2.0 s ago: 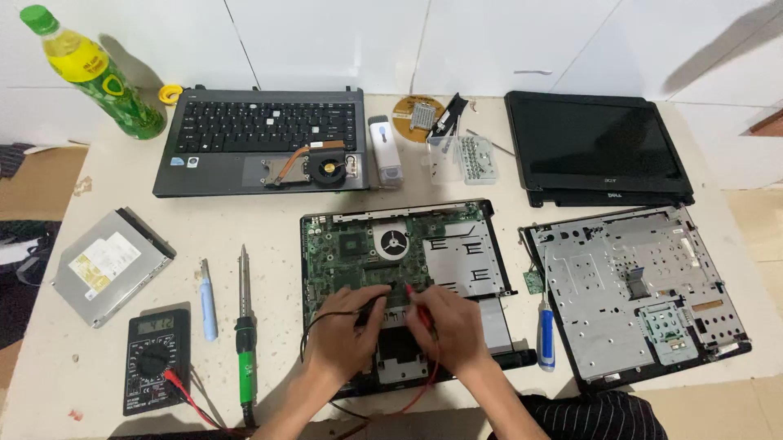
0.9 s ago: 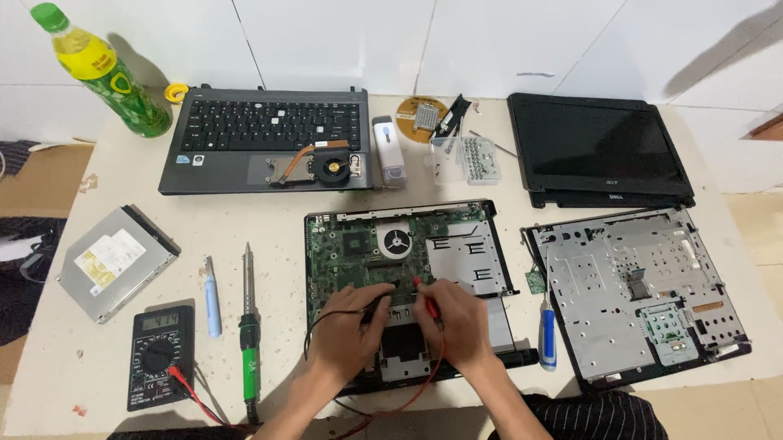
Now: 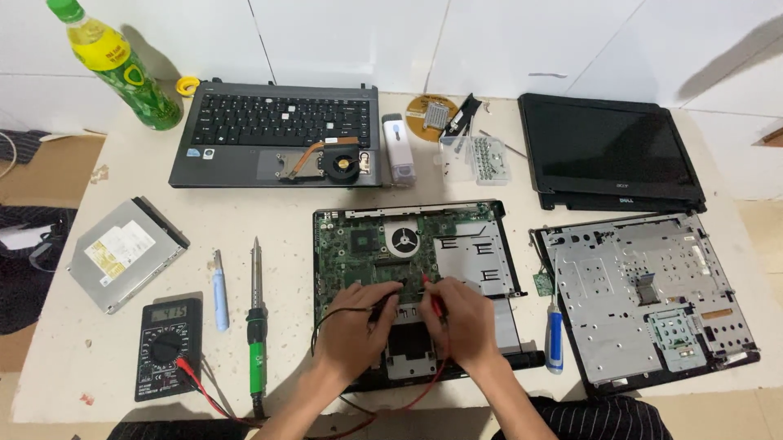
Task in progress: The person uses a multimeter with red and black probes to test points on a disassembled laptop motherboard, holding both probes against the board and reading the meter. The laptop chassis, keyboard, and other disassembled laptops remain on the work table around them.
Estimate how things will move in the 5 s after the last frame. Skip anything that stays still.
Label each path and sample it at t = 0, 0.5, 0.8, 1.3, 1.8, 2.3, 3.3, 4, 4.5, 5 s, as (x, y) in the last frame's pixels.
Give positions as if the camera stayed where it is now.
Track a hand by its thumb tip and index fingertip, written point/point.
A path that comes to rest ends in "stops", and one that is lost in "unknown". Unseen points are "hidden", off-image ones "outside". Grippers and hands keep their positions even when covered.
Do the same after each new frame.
right hand: (438, 286)/(428, 324) (423, 297)/(429, 294) (424, 292)/(427, 296) (427, 291)/(428, 290) (426, 291)/(425, 288) (424, 291)/(427, 297) (426, 291)/(427, 290) (416, 303)/(416, 300) (419, 303)/(420, 301) (428, 307)/(424, 303)

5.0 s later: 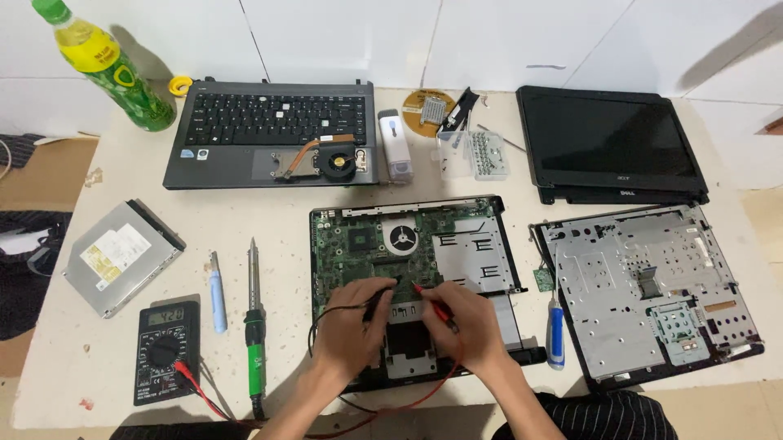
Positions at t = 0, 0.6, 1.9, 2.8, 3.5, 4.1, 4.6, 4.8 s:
red multimeter probe: (436, 306) (438, 301) (443, 278) (436, 257) (430, 254) (422, 249) (413, 259) (409, 261)
black multimeter probe: (372, 302) (374, 301) (380, 296) (383, 281) (388, 274) (392, 272) (384, 280) (382, 279)
left hand: (387, 297)/(393, 283) (391, 297)/(396, 280) (396, 295)/(402, 276) (392, 281)/(400, 271) (399, 270)/(405, 266) (405, 267)/(410, 264) (395, 277)/(402, 271) (395, 277)/(395, 266)
right hand: (427, 305)/(423, 301) (425, 296)/(422, 290) (431, 280)/(424, 269) (424, 259)/(422, 260) (418, 253)/(418, 257) (416, 252)/(416, 258) (415, 259)/(414, 262) (411, 260)/(410, 255)

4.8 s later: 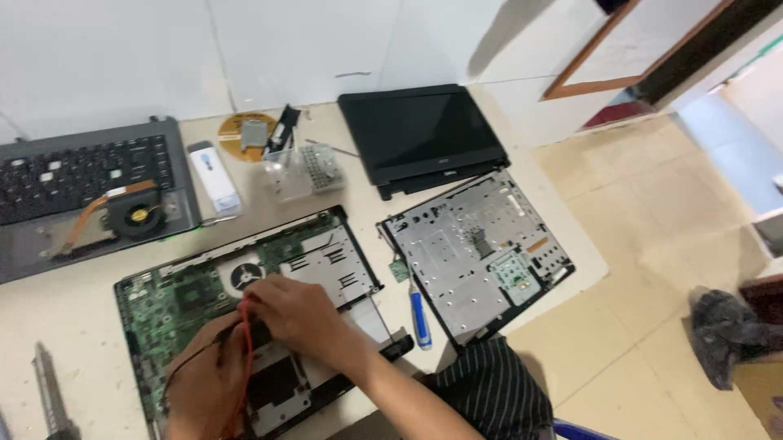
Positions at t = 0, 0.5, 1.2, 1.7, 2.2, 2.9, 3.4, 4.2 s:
red multimeter probe: (246, 304) (268, 311) (291, 338) (285, 333) (292, 324) (284, 336) (288, 329) (275, 345)
black multimeter probe: (226, 332) (215, 353) (224, 362) (233, 355) (213, 361) (197, 354) (160, 358) (126, 374)
left hand: (239, 326)/(242, 311) (235, 337)/(238, 329) (246, 346)/(250, 330) (242, 355)/(246, 336) (227, 355)/(235, 333) (207, 349)/(222, 336) (175, 354)/(191, 336) (143, 366)/(168, 366)
right hand: (247, 303)/(248, 297) (255, 315)/(257, 307) (263, 328)/(279, 336) (259, 326)/(280, 340) (268, 314)/(280, 327) (256, 328)/(275, 344) (263, 325)/(272, 336) (262, 347)/(249, 338)

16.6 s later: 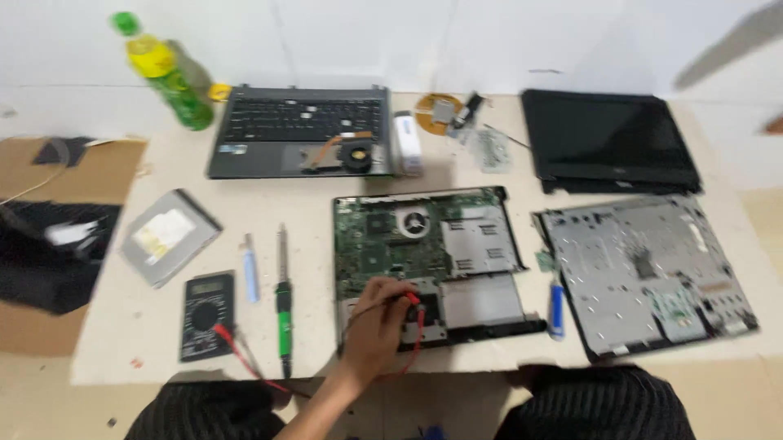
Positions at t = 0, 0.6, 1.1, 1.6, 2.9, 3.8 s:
red multimeter probe: (411, 298) (401, 294) (395, 296) (393, 297) (396, 297) (400, 299)
left hand: (402, 297)/(415, 292) (402, 294)/(412, 292) (393, 304)/(406, 307) (387, 301)/(407, 294) stops

